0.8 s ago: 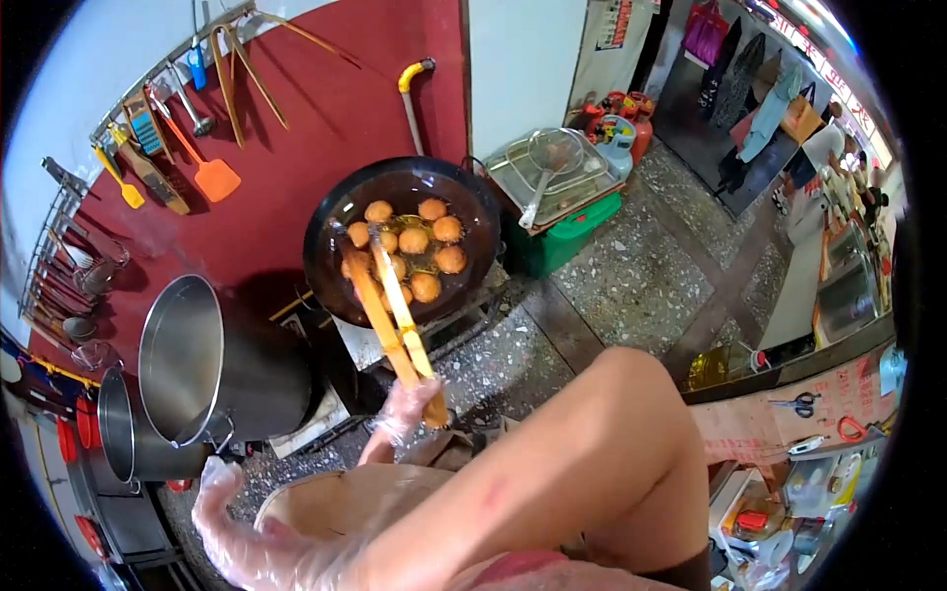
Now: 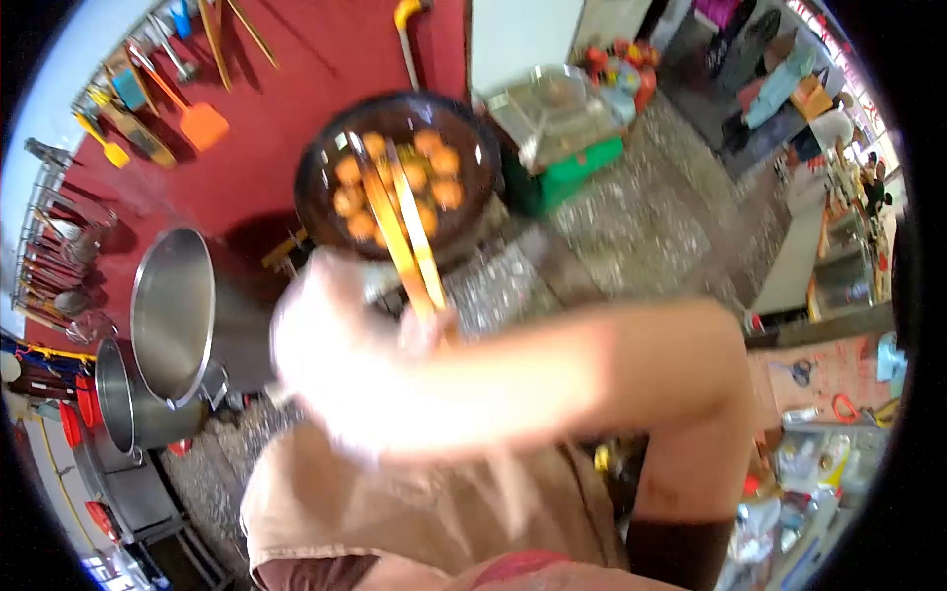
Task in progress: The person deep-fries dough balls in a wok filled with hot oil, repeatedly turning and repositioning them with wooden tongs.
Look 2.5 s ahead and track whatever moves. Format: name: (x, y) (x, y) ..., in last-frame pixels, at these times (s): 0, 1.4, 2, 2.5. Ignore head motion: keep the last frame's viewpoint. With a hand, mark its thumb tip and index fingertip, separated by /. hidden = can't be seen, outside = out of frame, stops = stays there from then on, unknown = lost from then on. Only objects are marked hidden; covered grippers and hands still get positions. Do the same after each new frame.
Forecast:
wooden tongs: (405, 244) (477, 240) (464, 241) (451, 237)
left hand: (454, 315)/(450, 315) (491, 324)/(479, 280) (403, 295)/(398, 279) (411, 274)/(412, 260)
right hand: (399, 335)/(366, 326) (460, 303)/(465, 270) (453, 285)/(466, 264) (442, 302)/(465, 284)

